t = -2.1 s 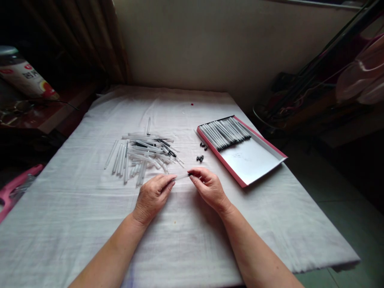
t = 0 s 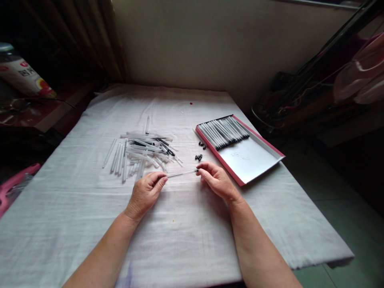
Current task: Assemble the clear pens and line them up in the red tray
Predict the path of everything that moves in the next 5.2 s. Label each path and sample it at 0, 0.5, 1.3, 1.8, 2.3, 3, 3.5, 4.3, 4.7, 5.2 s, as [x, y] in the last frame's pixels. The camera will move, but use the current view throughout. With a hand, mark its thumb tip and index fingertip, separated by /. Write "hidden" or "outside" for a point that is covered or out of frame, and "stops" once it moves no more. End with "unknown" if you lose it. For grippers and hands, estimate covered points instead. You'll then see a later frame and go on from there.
clear pen barrel: [182, 174] [182, 174] [182, 174] [180, 177] [191, 170] [189, 174] [187, 180] [184, 181] [190, 166] [238, 123]
clear pen cap: hidden hidden hidden hidden [162, 163] [166, 175] [172, 182] [170, 183] [173, 164] hidden
left hand: [165, 179]/[166, 177] [166, 179]/[167, 177] [166, 179]/[167, 176] [165, 176]/[167, 173] [164, 169]/[166, 168] [169, 176]/[169, 172] [173, 185]/[174, 181] [171, 186]/[174, 183] [169, 175]/[168, 168] [171, 173]/[170, 171]
right hand: [198, 170]/[196, 170] [198, 170]/[198, 176] [197, 169]/[198, 173] [191, 178]/[188, 177] [199, 170]/[198, 169] [200, 169]/[200, 171] [196, 178]/[194, 181] [193, 178]/[193, 181] [201, 167]/[198, 168] [239, 126]/[239, 127]

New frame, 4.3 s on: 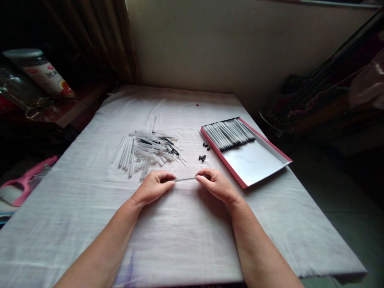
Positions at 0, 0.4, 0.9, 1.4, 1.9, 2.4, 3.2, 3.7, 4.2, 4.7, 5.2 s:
clear pen barrel: [187, 179] [193, 165] [243, 126] stops
clear pen barrel: hidden hidden hidden hidden hidden hidden [166, 155] [161, 153] [162, 155] [174, 158] [171, 159]
black ink refill: hidden hidden hidden hidden hidden hidden hidden hidden [175, 141] [202, 140] [200, 140]
clear pen cap: [173, 181] [177, 162] hidden hidden hidden hidden hidden hidden hidden hidden hidden
left hand: [174, 184]/[177, 181] [173, 173]/[172, 166] [174, 171]/[174, 170] [173, 171]/[173, 169] [169, 167]/[171, 169] [169, 167]/[172, 168] [157, 163]/[154, 152] [156, 162]/[157, 159] [157, 163]/[160, 157] [164, 168]/[167, 162] [164, 167]/[166, 162]
right hand: [196, 177]/[195, 180] [203, 167]/[200, 168] [245, 129]/[245, 130] [240, 134]/[239, 133] [201, 130]/[198, 130] [179, 140]/[179, 140] [178, 152]/[177, 155] [171, 138]/[170, 137] [184, 144]/[181, 145] [190, 146]/[190, 146] [184, 147]/[187, 147]

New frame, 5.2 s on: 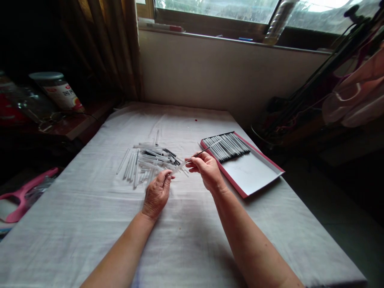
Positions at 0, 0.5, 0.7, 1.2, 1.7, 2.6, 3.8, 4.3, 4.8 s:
clear pen barrel: [176, 170] [173, 170] [172, 170] [170, 169] [174, 172] [181, 173] [188, 180] [189, 181] [189, 183]
black ink refill: [203, 151] [184, 145] [177, 145] [169, 152] [175, 169] hidden hidden hidden hidden
small black pen tip: hidden hidden hidden hidden hidden [204, 168] [199, 179] [199, 180] [200, 183]
left hand: [170, 177]/[171, 173] [172, 178]/[175, 175] [171, 178]/[174, 174] [171, 176]/[173, 173] [173, 178]/[175, 174] [174, 180]/[178, 175] [178, 185]/[182, 180] stops
right hand: [190, 158]/[192, 157] [181, 162]/[178, 163] [181, 162]/[174, 162] [192, 154]/[189, 147] [179, 158]/[177, 161] [204, 169]/[203, 168] [201, 181]/[198, 179] [200, 182]/[197, 180] [201, 179]/[202, 190]

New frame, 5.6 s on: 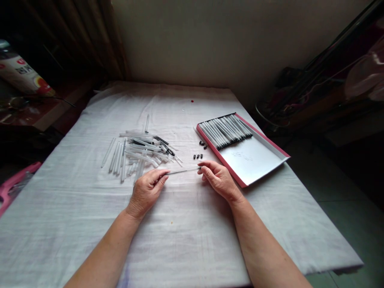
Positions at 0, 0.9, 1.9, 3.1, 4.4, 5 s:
clear pen barrel: [184, 170] [181, 172] [180, 172] [179, 177] [180, 178] [177, 181]
clear pen cap: hidden hidden hidden hidden [130, 167] [148, 168]
left hand: [166, 177]/[170, 173] [167, 175]/[167, 172] [167, 175]/[166, 171] [132, 170]/[131, 166] [133, 168]/[134, 166] [151, 168]/[147, 165]
right hand: [200, 168]/[198, 168] [198, 172]/[197, 169] [199, 172]/[197, 174] [192, 177]/[189, 176] stops

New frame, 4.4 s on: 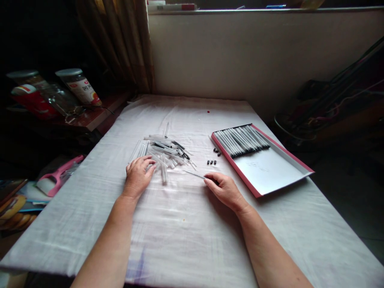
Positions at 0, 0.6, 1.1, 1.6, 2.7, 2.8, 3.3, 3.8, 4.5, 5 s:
clear pen barrel: [196, 175] [194, 176] [193, 175] [197, 182] [197, 176] [207, 162] [256, 131] [256, 132] [259, 135] [259, 135]
clear pen cap: [151, 165] [168, 166] [176, 171] [186, 181] [183, 175] [196, 159] hidden hidden hidden hidden
left hand: [154, 166]/[155, 164] [171, 165]/[166, 164] [179, 170]/[176, 169] [190, 181]/[186, 181] [186, 173]/[183, 170] [183, 170]/[182, 167] [185, 172]/[185, 172] [186, 173]/[185, 172] [182, 169]/[184, 172] [175, 165]/[178, 172]
right hand: [206, 180]/[202, 179] [205, 181]/[202, 180] [206, 180]/[202, 179] [207, 185]/[203, 185] [206, 180]/[201, 179] [218, 169]/[213, 167] [257, 135]/[256, 134] [254, 137]/[253, 135] [185, 152]/[183, 151] [177, 152]/[177, 153]

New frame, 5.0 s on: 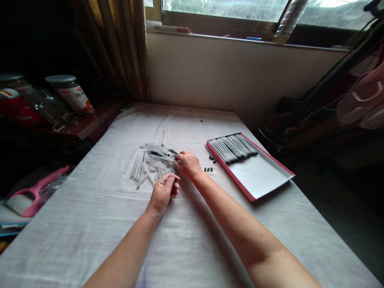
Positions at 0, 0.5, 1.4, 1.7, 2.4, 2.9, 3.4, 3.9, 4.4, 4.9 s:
clear pen barrel: hidden [182, 176] [177, 173] [178, 174] [180, 176] [181, 176] [186, 180] [187, 178] [188, 180] [189, 181]
black ink refill: hidden hidden [186, 165] [195, 167] [207, 170] [207, 171] [194, 178] hidden hidden hidden
left hand: [177, 173]/[179, 180] [177, 180]/[179, 170] [175, 177]/[175, 174] [176, 178]/[176, 174] [176, 179]/[178, 175] [177, 180]/[178, 176] [182, 184]/[184, 179] [185, 184]/[186, 179] stops
right hand: [175, 160]/[175, 161] [193, 177]/[191, 178] [189, 170]/[189, 169] [199, 169]/[196, 169] [227, 163]/[228, 166] [226, 163]/[226, 166] [208, 171]/[206, 172] [198, 181]/[196, 166] [216, 174]/[209, 167] [212, 172]/[211, 169]

